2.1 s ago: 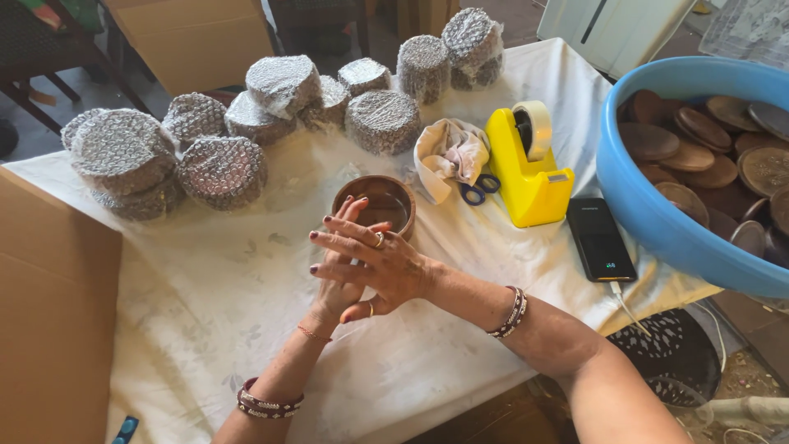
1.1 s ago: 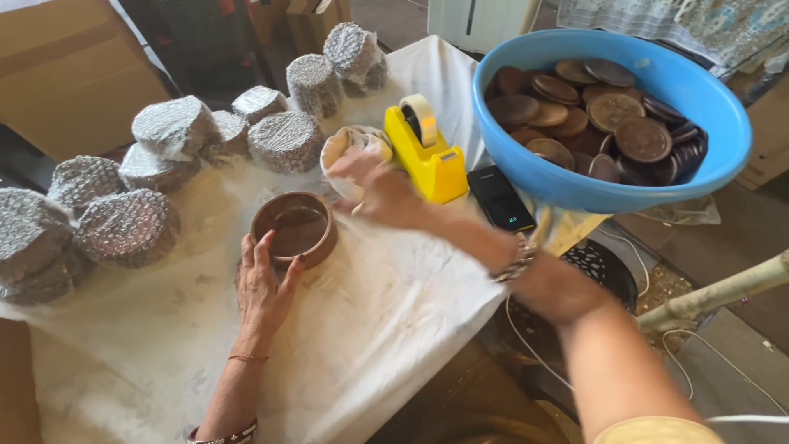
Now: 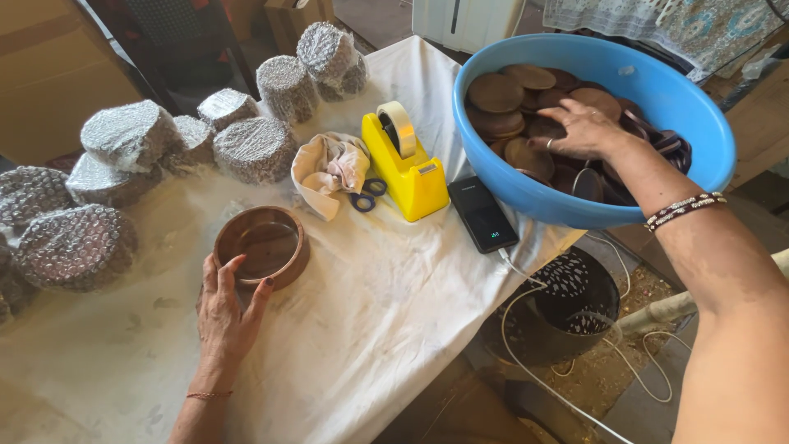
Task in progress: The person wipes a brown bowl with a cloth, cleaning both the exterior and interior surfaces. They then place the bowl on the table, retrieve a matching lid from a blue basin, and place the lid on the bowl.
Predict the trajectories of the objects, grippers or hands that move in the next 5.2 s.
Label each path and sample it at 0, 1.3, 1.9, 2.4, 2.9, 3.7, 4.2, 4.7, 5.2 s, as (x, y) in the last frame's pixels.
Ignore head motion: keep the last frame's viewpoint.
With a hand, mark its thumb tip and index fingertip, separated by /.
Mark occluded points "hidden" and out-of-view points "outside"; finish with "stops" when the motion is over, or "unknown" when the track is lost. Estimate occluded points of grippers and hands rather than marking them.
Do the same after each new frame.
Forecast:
right hand: (533, 150)/(540, 108) (554, 134)/(586, 103) (559, 147)/(568, 108) (593, 79)/(598, 55) (555, 92)/(539, 74) (502, 134)/(493, 85) (524, 96)/(518, 68) (577, 55)/(597, 26) (532, 104)/(530, 75)

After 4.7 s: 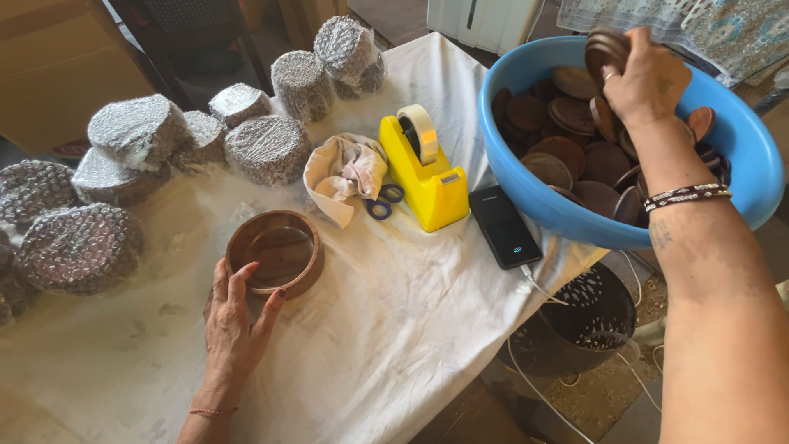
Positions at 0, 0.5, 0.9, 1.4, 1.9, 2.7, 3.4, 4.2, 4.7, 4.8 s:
round brown wooden bowl: (275, 253) (275, 253) (275, 253) (275, 253) (275, 253) (272, 250) (254, 254) (261, 241) stops
stack of round wooden lids: hidden hidden (584, 84) (610, 85) (607, 41) (359, 268) (293, 253) (284, 248) (271, 239) (271, 238)
left hand: (282, 290)/(253, 262) (281, 290)/(253, 260) (282, 290)/(254, 260) (283, 290)/(256, 260) (287, 278)/(259, 251) (274, 266)/(251, 241) (232, 260)/(230, 237) (258, 266)/(243, 239) (289, 276)/(250, 239) (274, 266)/(240, 238)
right hand: (603, 67)/(627, 38) (553, 116)/(553, 85) (568, 117)/(568, 73) (609, 85)/(622, 44) (630, 41)/(629, 27) (363, 285)/(336, 237) (308, 275)/(294, 205) (298, 207)/(294, 196) (295, 208)/(287, 210) (293, 211)/(287, 216)

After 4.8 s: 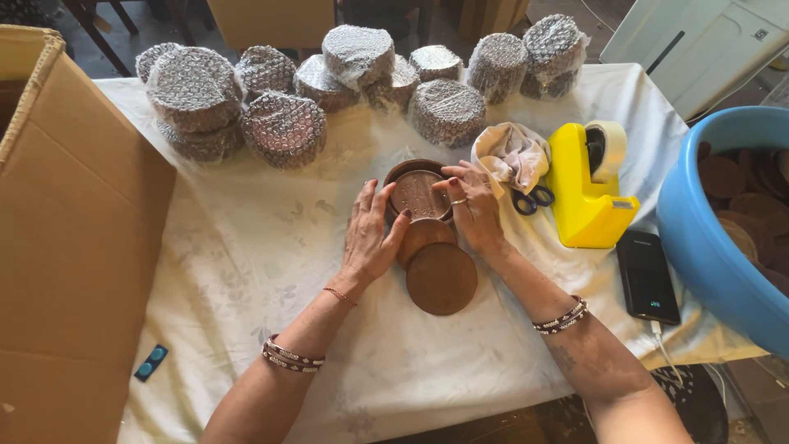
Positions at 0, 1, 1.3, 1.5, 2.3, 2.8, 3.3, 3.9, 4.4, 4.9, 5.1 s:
small bunch of carved wooden lids: (441, 277) (461, 287) (461, 292) (466, 274) (420, 194) (423, 184) (417, 196) (418, 199) (359, 195) (341, 189) (342, 193)
left hand: (410, 222)/(393, 185) (458, 301)/(455, 232) (456, 305)/(461, 240) (450, 294)/(461, 230) (416, 231)/(394, 180) (426, 245)/(391, 179) (409, 232)/(383, 178) (406, 231)/(404, 201) (335, 188)/(335, 188) (348, 188)/(322, 175) (345, 189)/(321, 178)
right hand: (453, 181)/(438, 182) (456, 176)/(446, 179) (458, 175)/(448, 178) (471, 169)/(459, 172) (443, 186)/(441, 175) (431, 194)/(437, 169) (436, 203)/(429, 177) (466, 177)/(478, 156) (467, 178)/(485, 153) (399, 229)/(392, 197) (395, 236)/(394, 199)

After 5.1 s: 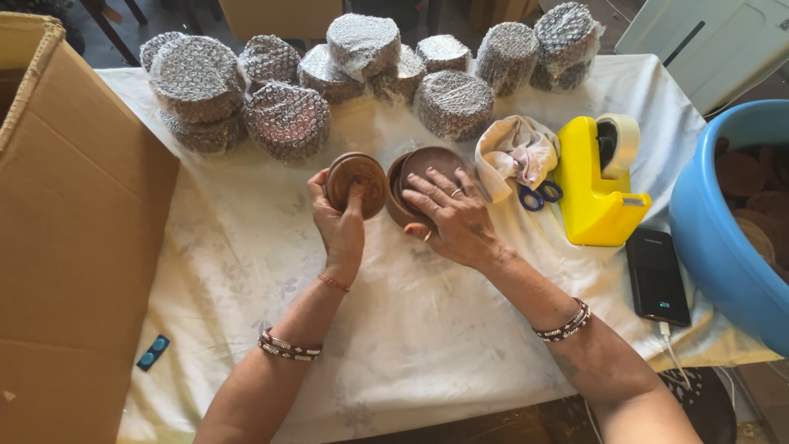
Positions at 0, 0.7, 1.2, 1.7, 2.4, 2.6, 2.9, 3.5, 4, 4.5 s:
round brown wooden bowl: (425, 191) (425, 191) (425, 191) (439, 192) (431, 195) (430, 196) (409, 212) (411, 205) (420, 207) (411, 207)
stack of round wooden lids: (432, 180) (429, 186) (429, 186) (429, 186) (429, 186) (429, 186) (408, 206) (410, 203) (419, 205) (411, 201)
small bunch of carved wooden lids: (355, 185) (354, 185) (395, 202) (619, 112) hidden hidden hidden hidden hidden hidden
left hand: (357, 182)/(334, 170) (358, 181)/(334, 170) (393, 206)/(372, 183) (418, 210)/(398, 174) (404, 211)/(386, 176) (402, 209)/(381, 181) (386, 192)/(366, 171) (402, 204)/(377, 170) (411, 210)/(383, 160) (386, 189)/(368, 167)
right hand: (407, 230)/(406, 193) (432, 204)/(452, 150) (420, 215)/(440, 166) (607, 141)/(632, 124) (479, 170)/(487, 146) (452, 187)/(466, 159) (443, 196)/(447, 181) (442, 200)/(447, 185) (450, 195)/(448, 166) (432, 205)/(439, 171)

